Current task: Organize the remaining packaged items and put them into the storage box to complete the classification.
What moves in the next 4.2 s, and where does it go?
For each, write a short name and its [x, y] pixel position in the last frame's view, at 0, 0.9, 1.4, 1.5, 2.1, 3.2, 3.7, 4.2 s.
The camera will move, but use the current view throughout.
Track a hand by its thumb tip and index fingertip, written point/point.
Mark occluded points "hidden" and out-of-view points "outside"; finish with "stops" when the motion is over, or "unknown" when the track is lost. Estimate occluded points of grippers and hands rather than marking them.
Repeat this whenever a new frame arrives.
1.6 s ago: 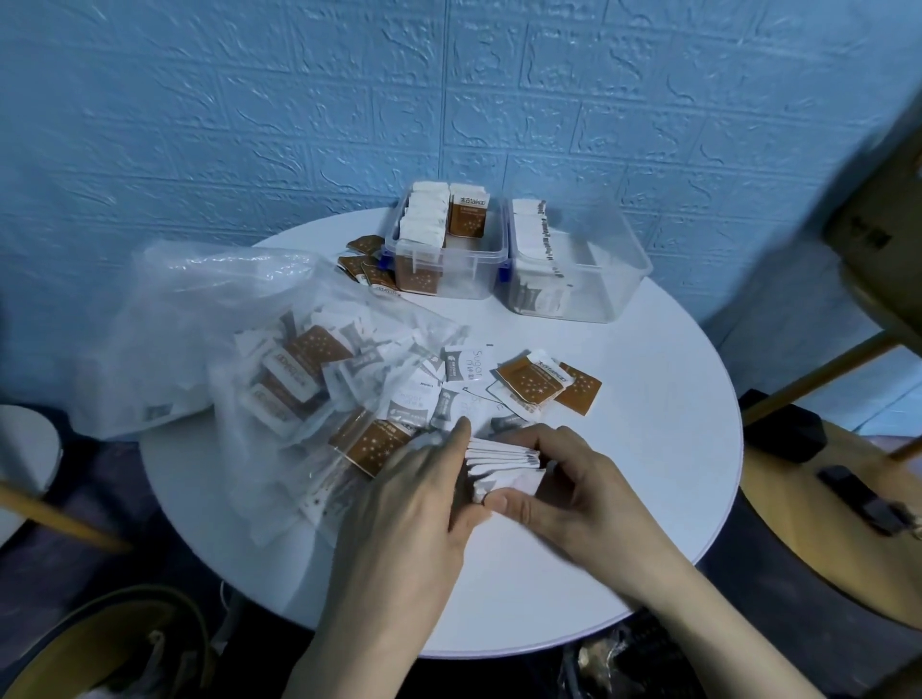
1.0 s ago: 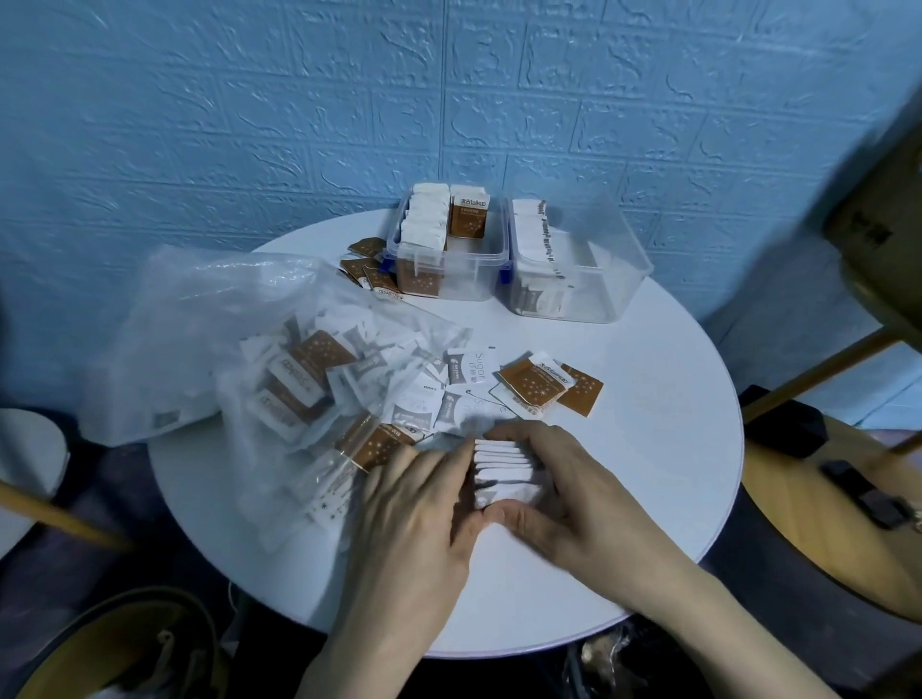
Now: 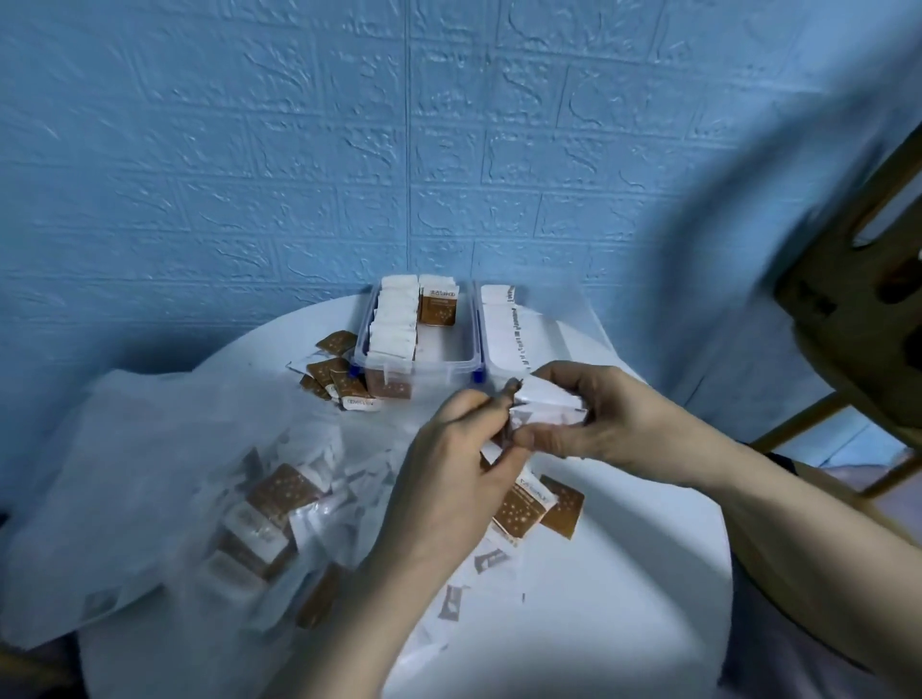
stack of white sachets: [546, 405] [530, 309] stops
left hand: [530, 441]/[529, 414] [528, 422]/[525, 365] [527, 423]/[526, 363] [525, 422]/[524, 362] [525, 427]/[524, 362] stops
right hand: [518, 435]/[509, 410] [526, 320]/[535, 308] [533, 311]/[534, 288] [537, 310]/[536, 288] [537, 306]/[542, 277] [547, 311]/[553, 305] [539, 299]/[545, 279] [527, 309]/[542, 279]

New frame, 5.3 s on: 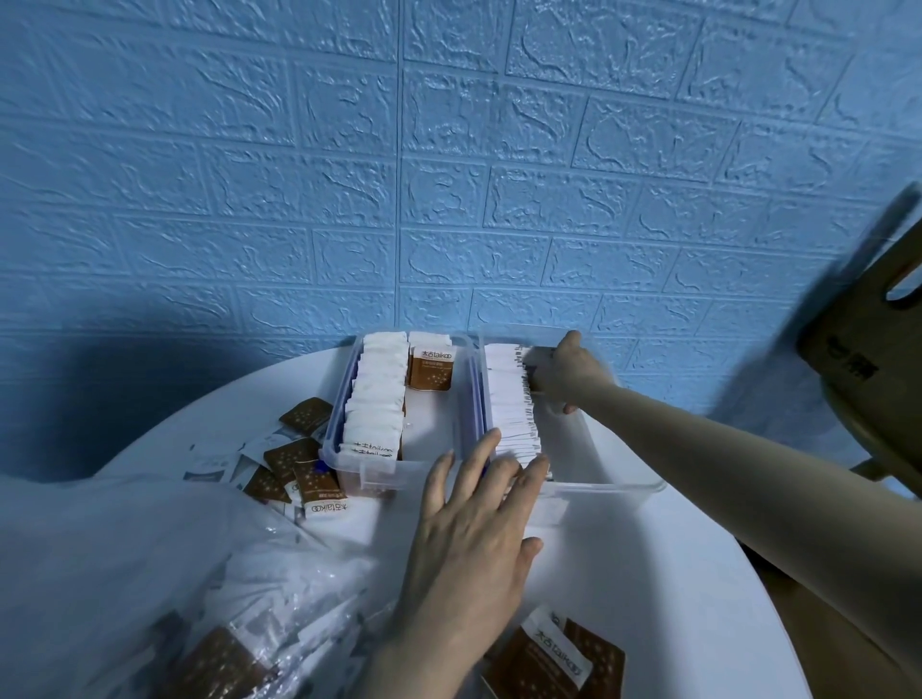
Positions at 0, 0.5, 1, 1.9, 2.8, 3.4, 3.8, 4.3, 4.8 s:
pair of brown sachets: [555, 659] [555, 659] [555, 659] [555, 659] [555, 659] [525, 687] outside outside outside
left hand: [540, 555]/[545, 466] [539, 557]/[545, 466] [539, 557]/[545, 467] [544, 520]/[546, 480] outside/[438, 670] outside outside outside outside
right hand: [540, 368]/[559, 359] [539, 355]/[554, 361] [537, 355]/[557, 357] [547, 363]/[556, 369] [566, 584]/[556, 546] outside/[530, 622] [550, 696]/[555, 625] outside/[488, 688] outside

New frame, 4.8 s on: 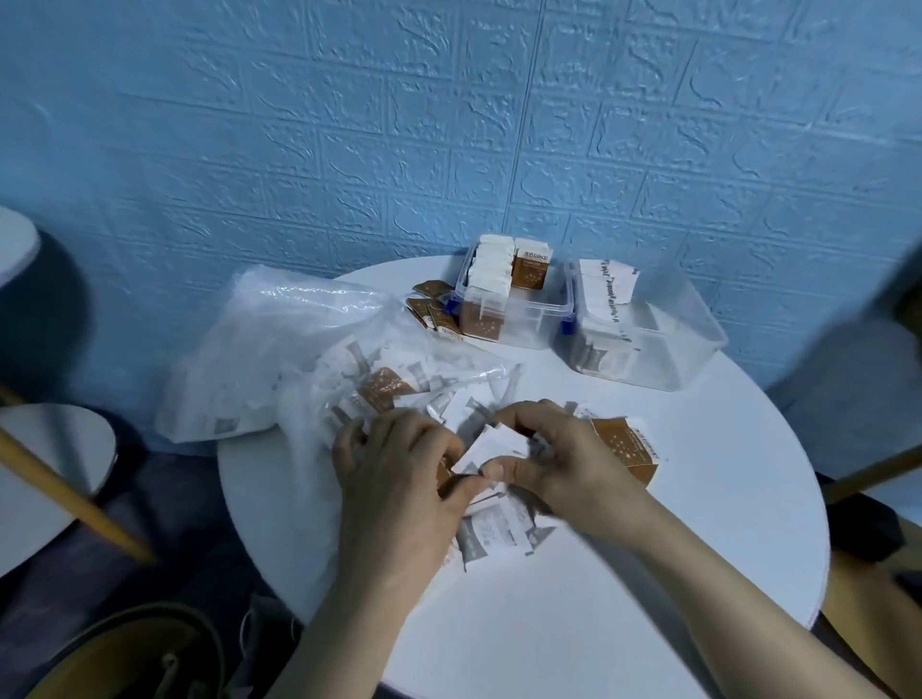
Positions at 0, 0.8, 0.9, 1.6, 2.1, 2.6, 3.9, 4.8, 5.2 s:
stack of white sachets: [490, 451] [552, 543] [553, 540] [547, 559] [559, 567] [544, 555] [544, 564] [544, 557] [549, 556]
left hand: [496, 481]/[457, 461] [528, 538]/[529, 496] [522, 537]/[524, 500] [545, 564]/[532, 533] [545, 589]/[546, 508] [552, 577]/[549, 524] [564, 589]/[550, 552] [560, 577]/[546, 529] [553, 588]/[540, 500]
right hand: [478, 463]/[481, 437] [583, 544]/[593, 555] [583, 532]/[597, 542] [629, 495]/[622, 507] [603, 551]/[565, 532] [558, 508]/[553, 459] [601, 539]/[590, 531] [532, 465]/[520, 420] [590, 535]/[615, 543]

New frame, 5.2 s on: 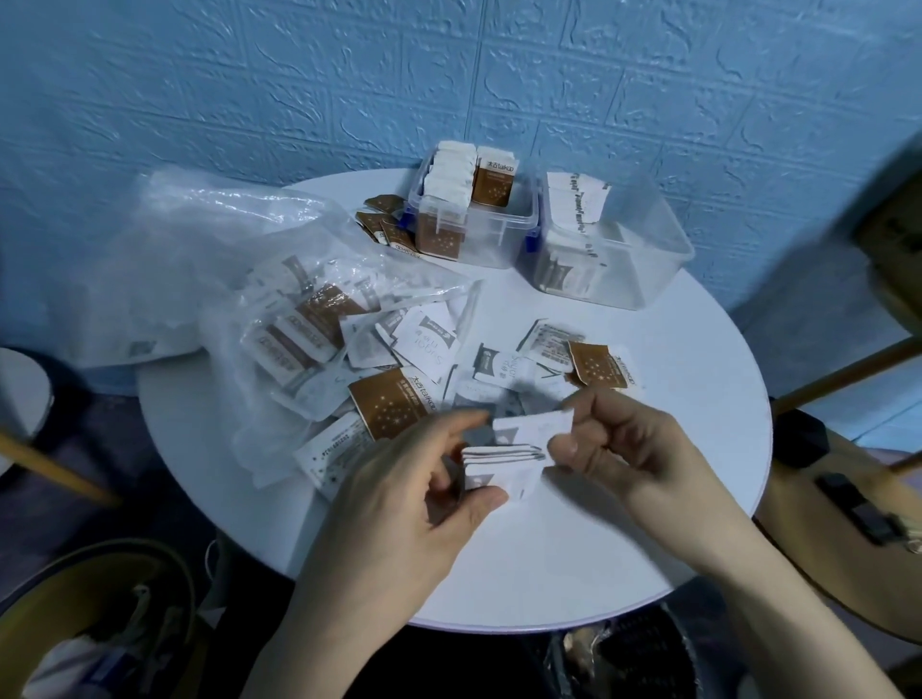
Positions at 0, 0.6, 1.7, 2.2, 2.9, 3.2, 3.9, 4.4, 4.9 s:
left hand: [506, 498]/[494, 413] [513, 501]/[503, 444] [515, 495]/[501, 449] [515, 502]/[509, 414] [513, 508]/[514, 438] [518, 513]/[517, 439] [517, 522]/[516, 438] [518, 523]/[516, 434] [510, 522]/[498, 402]
right hand: [546, 447]/[570, 453] [489, 376]/[489, 337] [562, 475]/[561, 450] [541, 399]/[527, 401] [522, 373]/[541, 373] [552, 455]/[546, 451] [549, 451]/[529, 386] [578, 432]/[595, 431] [553, 454]/[545, 447]

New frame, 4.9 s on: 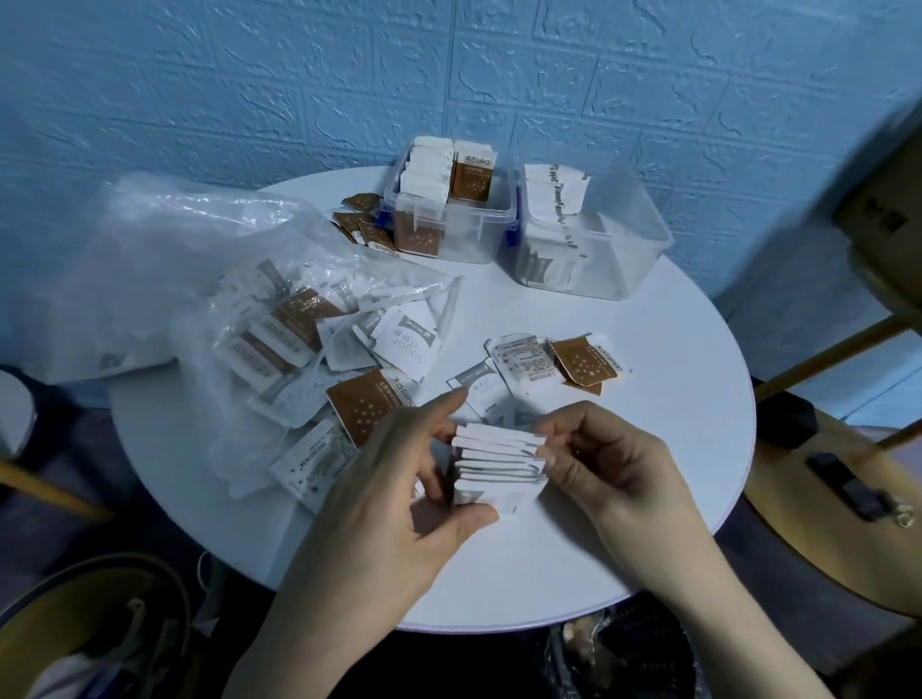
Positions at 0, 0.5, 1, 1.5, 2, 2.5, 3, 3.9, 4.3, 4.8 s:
stack of white sachets: [498, 467] [500, 466] [509, 476] [506, 474] [511, 470] [510, 468] [507, 470] [622, 162] [578, 188] [574, 191]
left hand: [494, 519]/[476, 399] [502, 516]/[469, 387] [513, 515]/[470, 424] [504, 538]/[489, 447] [507, 535]/[500, 412] [492, 554]/[495, 391] [492, 518]/[480, 381] [569, 280]/[574, 206] [546, 308]/[563, 226] [544, 300]/[564, 223]
right hand: [534, 449]/[526, 442] [498, 503]/[501, 421] [501, 511]/[494, 436] [482, 516]/[484, 458] [479, 512]/[470, 437] [486, 510]/[481, 453] [482, 510]/[467, 443] [597, 204]/[613, 182] [573, 214]/[586, 200] [565, 218]/[572, 190]

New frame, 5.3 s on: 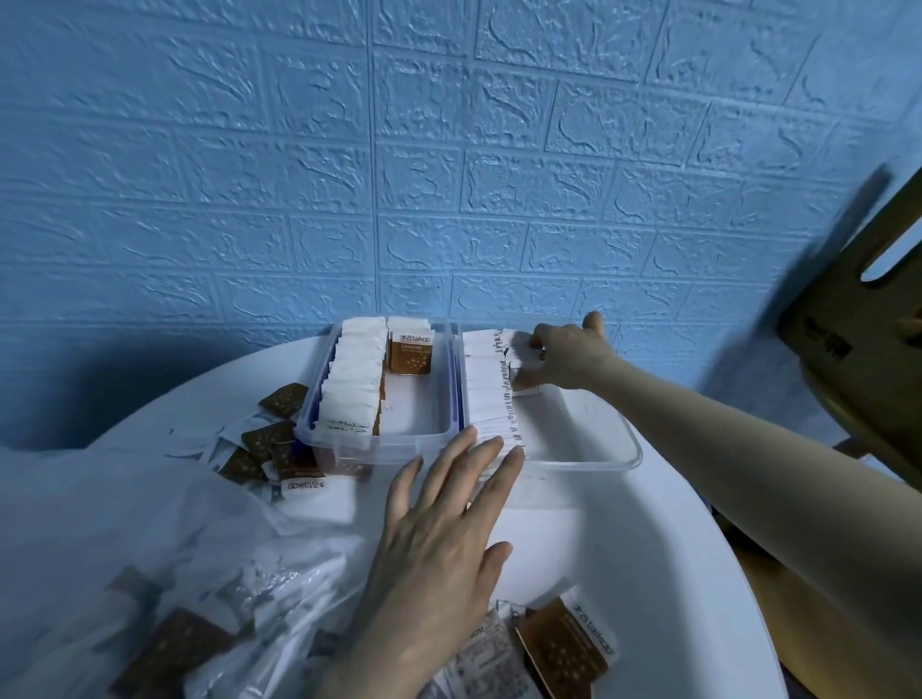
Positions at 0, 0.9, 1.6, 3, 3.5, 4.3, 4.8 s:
stack of white sachets: [524, 359] [520, 357] [521, 356] [528, 393] stops
left hand: [506, 553]/[517, 450] [507, 561]/[517, 455] [510, 559]/[519, 455] outside outside outside outside
right hand: [508, 374]/[539, 349] [533, 371]/[539, 353] [531, 373]/[541, 347] outside/[546, 665] outside outside outside

